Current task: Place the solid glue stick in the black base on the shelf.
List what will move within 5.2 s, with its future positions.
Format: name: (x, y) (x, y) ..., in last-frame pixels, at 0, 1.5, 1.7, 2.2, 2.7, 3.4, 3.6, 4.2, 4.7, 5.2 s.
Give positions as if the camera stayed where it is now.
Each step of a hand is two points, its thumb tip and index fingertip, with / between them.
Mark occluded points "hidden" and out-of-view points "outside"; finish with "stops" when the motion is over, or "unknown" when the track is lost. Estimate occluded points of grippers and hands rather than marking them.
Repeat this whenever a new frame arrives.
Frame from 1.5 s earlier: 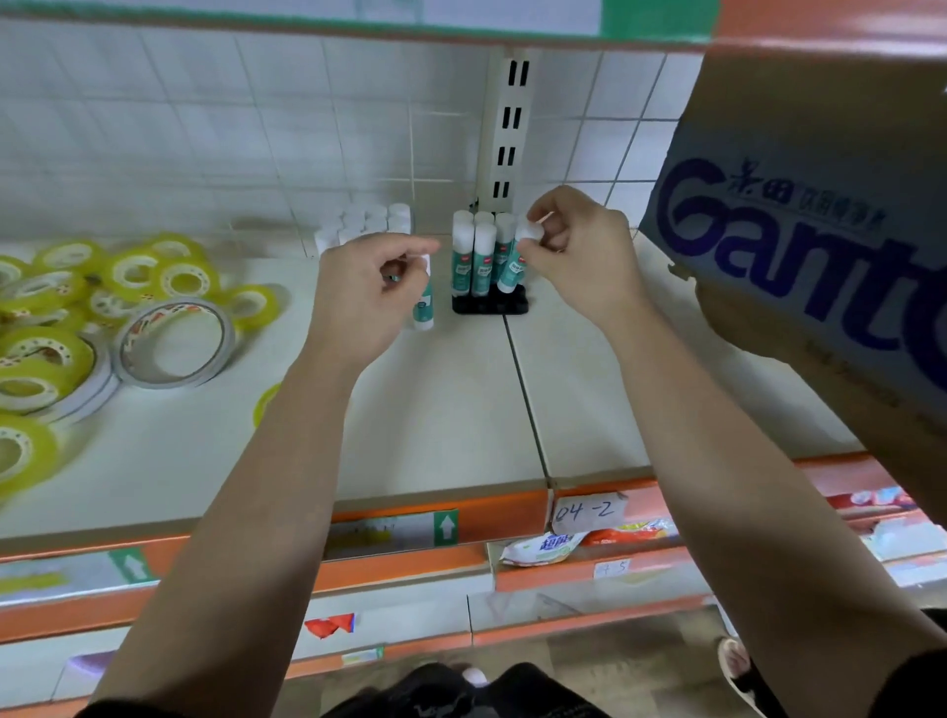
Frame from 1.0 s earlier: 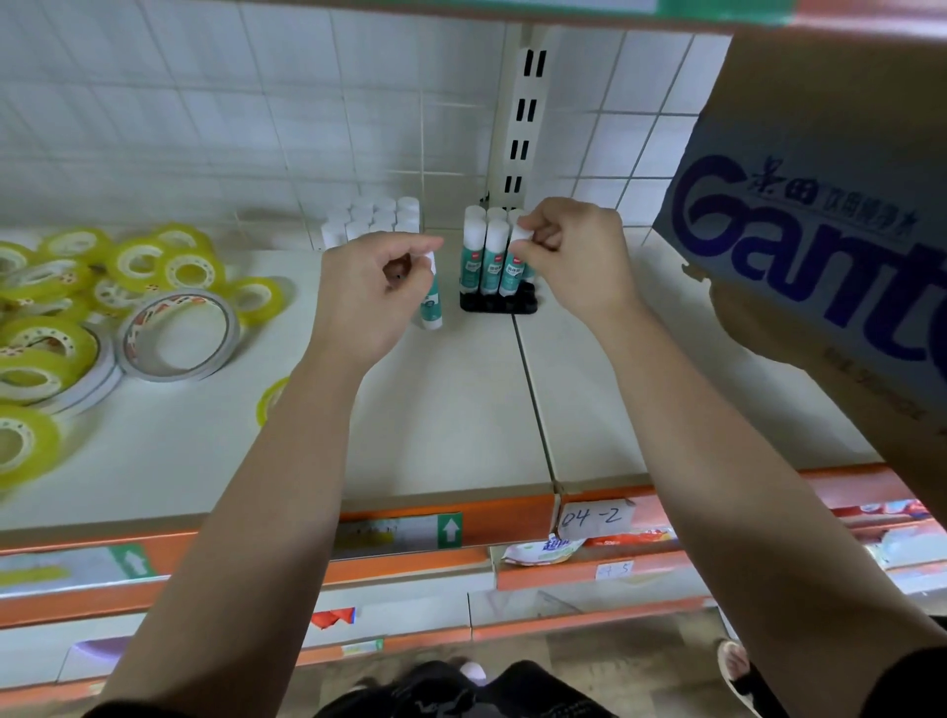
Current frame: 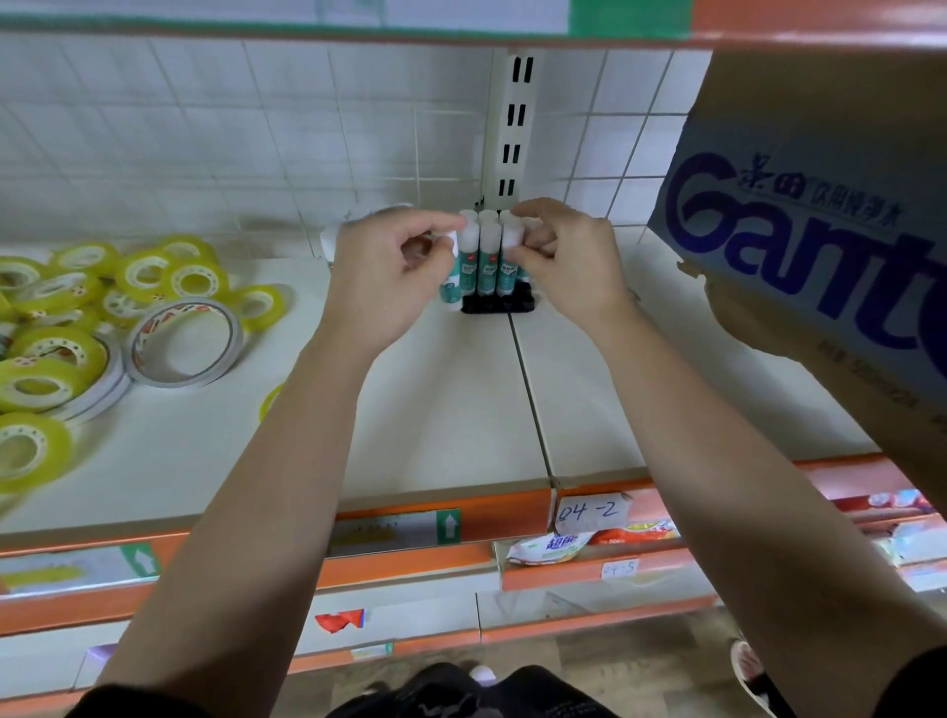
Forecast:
green and white glue stick: (509, 256) (504, 276) stops
green and white glue stick: (450, 274) (533, 265) (533, 265) (532, 265) hidden hidden hidden hidden hidden hidden
green and white glue stick: hidden hidden hidden hidden outside outside outside outside outside (90, 312)
green and white glue stick: hidden hidden hidden hidden outside outside outside outside outside (22, 362)
left hand: (440, 240)/(462, 220) (543, 233)/(532, 231) (542, 234)/(530, 238) (539, 241)/(527, 233) (378, 276)/(384, 266) outside outside outside outside (38, 314)/(9, 296)
right hand: (511, 248)/(512, 211) (579, 296)/(570, 291) (580, 295)/(571, 289) (578, 289)/(567, 282) (455, 249)/(449, 251) outside/(0, 314) outside outside (5, 300)/outside (112, 313)/(77, 256)

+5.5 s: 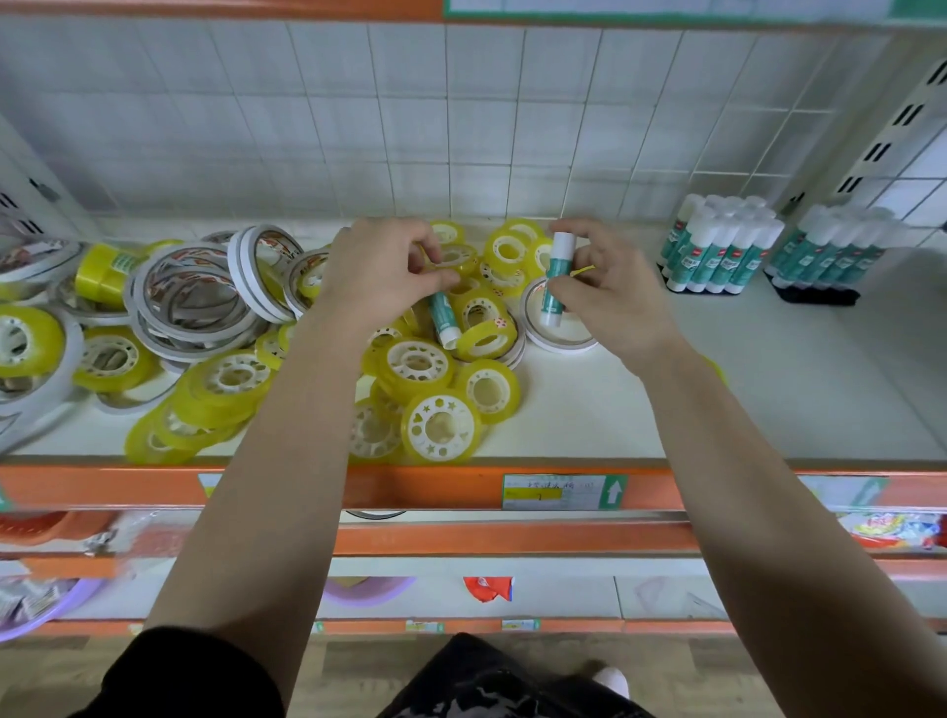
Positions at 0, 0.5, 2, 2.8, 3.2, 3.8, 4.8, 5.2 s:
green and white glue stick: (556, 278) (605, 264) (828, 263) (810, 270) stops
green and white glue stick: (442, 314) (505, 250) (796, 278) (807, 277) (852, 255) (851, 261) (831, 272) (831, 268)
left hand: (463, 278)/(441, 264) (527, 221)/(502, 188) (821, 257)/(818, 249) (838, 251)/(835, 245) (888, 229)/(886, 227) (904, 232)/(874, 224) (865, 240)/(842, 241) (876, 239)/(854, 210)
right hand: (554, 285)/(546, 231) (611, 241)/(606, 211) (862, 252)/(858, 236) (838, 235)/(841, 236) (899, 250)/(882, 226) (886, 305)/(866, 300) (879, 301)/(861, 295) (924, 248)/(907, 232)

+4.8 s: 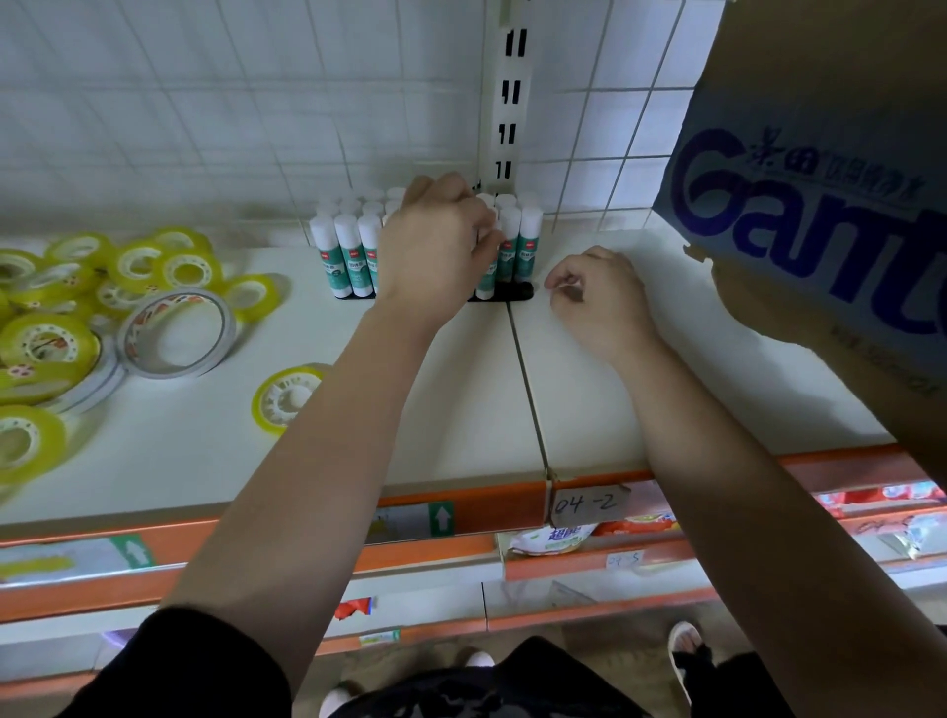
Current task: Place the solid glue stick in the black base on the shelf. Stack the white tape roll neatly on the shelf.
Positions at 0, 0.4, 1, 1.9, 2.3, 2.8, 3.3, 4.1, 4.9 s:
white tape roll: hidden hidden outside outside outside outside outside outside (26, 300)
left hand: (488, 231)/(477, 233) (451, 233)/(443, 201) (47, 294)/(48, 261) outside outside outside outside outside outside
right hand: (560, 291)/(546, 286) (546, 237)/(531, 220) (166, 257)/(156, 239) outside outside outside outside outside outside/(32, 316)

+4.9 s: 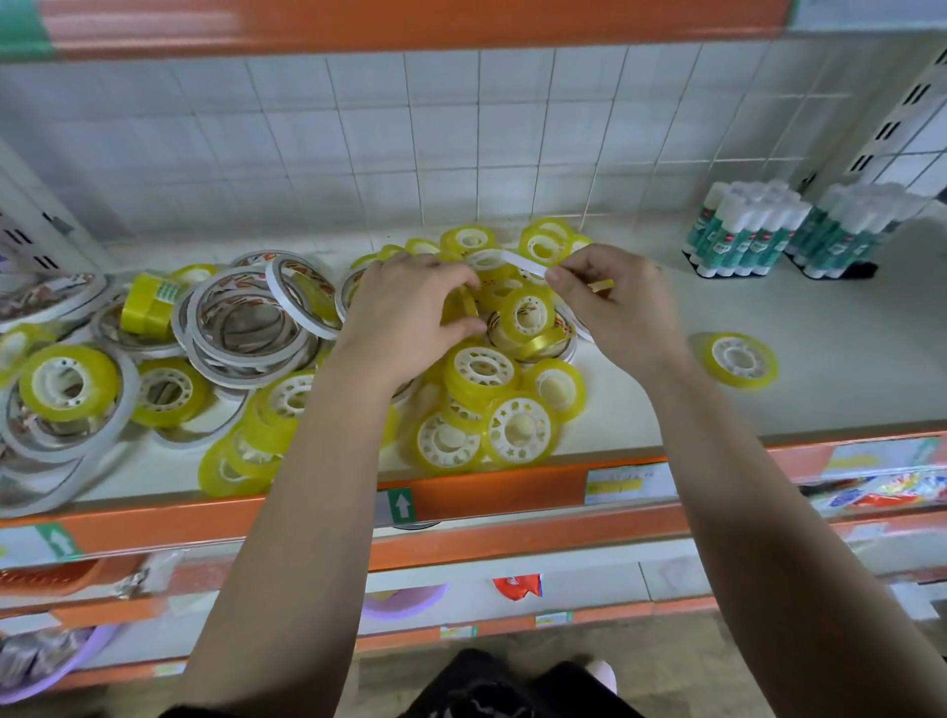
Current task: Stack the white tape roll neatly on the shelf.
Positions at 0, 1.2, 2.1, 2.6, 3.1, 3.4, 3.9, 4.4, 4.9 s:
white tape roll: (530, 275) (600, 264) (858, 294) outside outside outside (929, 248) (911, 247) (918, 249)
small yellow tape roll: hidden (516, 272) (784, 294) (864, 301) (878, 309) (896, 309) (901, 291) (886, 293) (885, 295)
left hand: (490, 318)/(479, 277) (524, 289)/(503, 273) (816, 311)/(774, 298) (903, 320)/(858, 305) (914, 329)/(871, 315) (937, 327)/(884, 315) outside/(887, 296) (928, 304)/(874, 297) (920, 306)/(877, 299)
right hand: (550, 270)/(558, 287) (605, 284)/(599, 283) (896, 304)/(889, 301) outside outside outside outside/(946, 264) (936, 272)/(927, 269) (939, 271)/(932, 262)

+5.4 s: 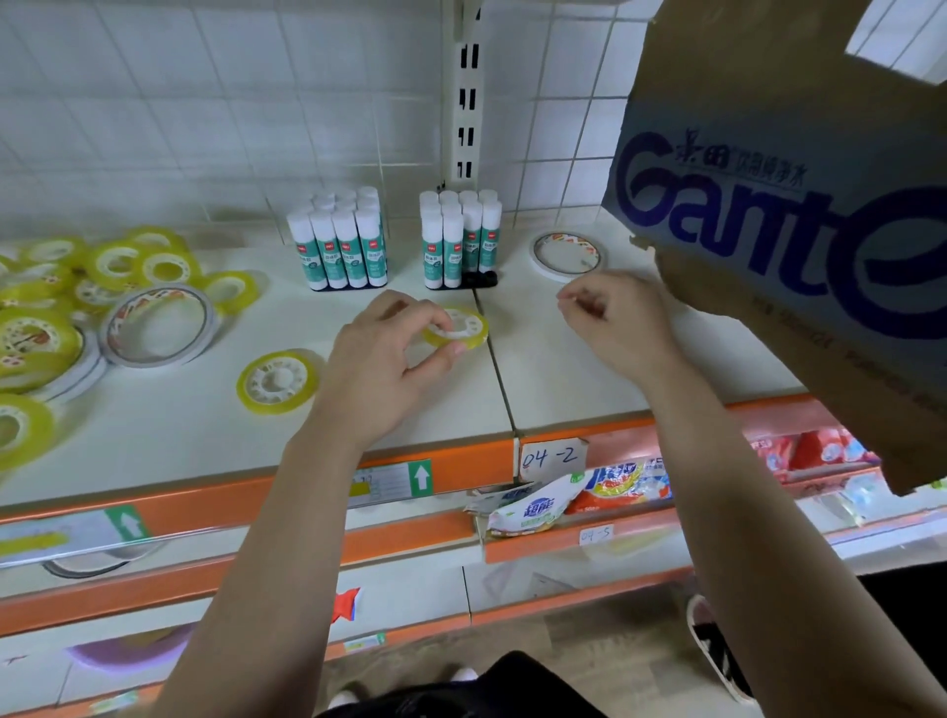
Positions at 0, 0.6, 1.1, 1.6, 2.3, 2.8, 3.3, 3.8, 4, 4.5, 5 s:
small yellow tape roll: (456, 329) (438, 361) (477, 358) stops
white tape roll: (158, 327) (158, 327) (158, 327) (158, 327) (158, 327) (167, 325) (105, 262) outside outside outside (8, 255)
left hand: (461, 341)/(451, 331) (447, 366)/(436, 355) (482, 375)/(470, 330) (368, 336)/(355, 312) outside outside outside outside outside outside outside
right hand: (566, 302)/(560, 300) (505, 315)/(496, 313) (551, 315)/(544, 313) (475, 290)/(461, 285) (135, 323)/(125, 320) (136, 374)/(151, 359) (74, 303)/(94, 301) outside outside outside outside

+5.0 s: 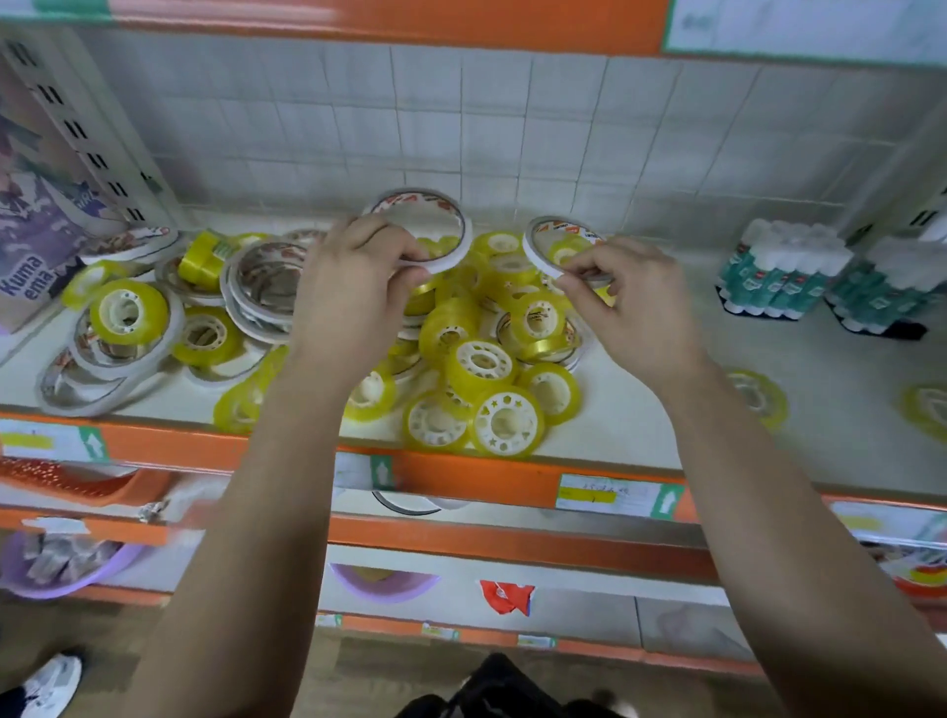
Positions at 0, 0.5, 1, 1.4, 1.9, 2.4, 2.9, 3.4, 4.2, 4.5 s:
white tape roll: (567, 250) (855, 264) outside outside outside outside outside outside outside outside
white tape roll: (419, 231) (704, 251) outside outside outside outside outside outside outside outside
left hand: (421, 268)/(417, 259) (703, 286)/(687, 274) outside outside outside outside outside outside outside outside
right hand: (565, 276)/(567, 273) (848, 299)/(845, 304) outside outside outside outside outside outside outside outside

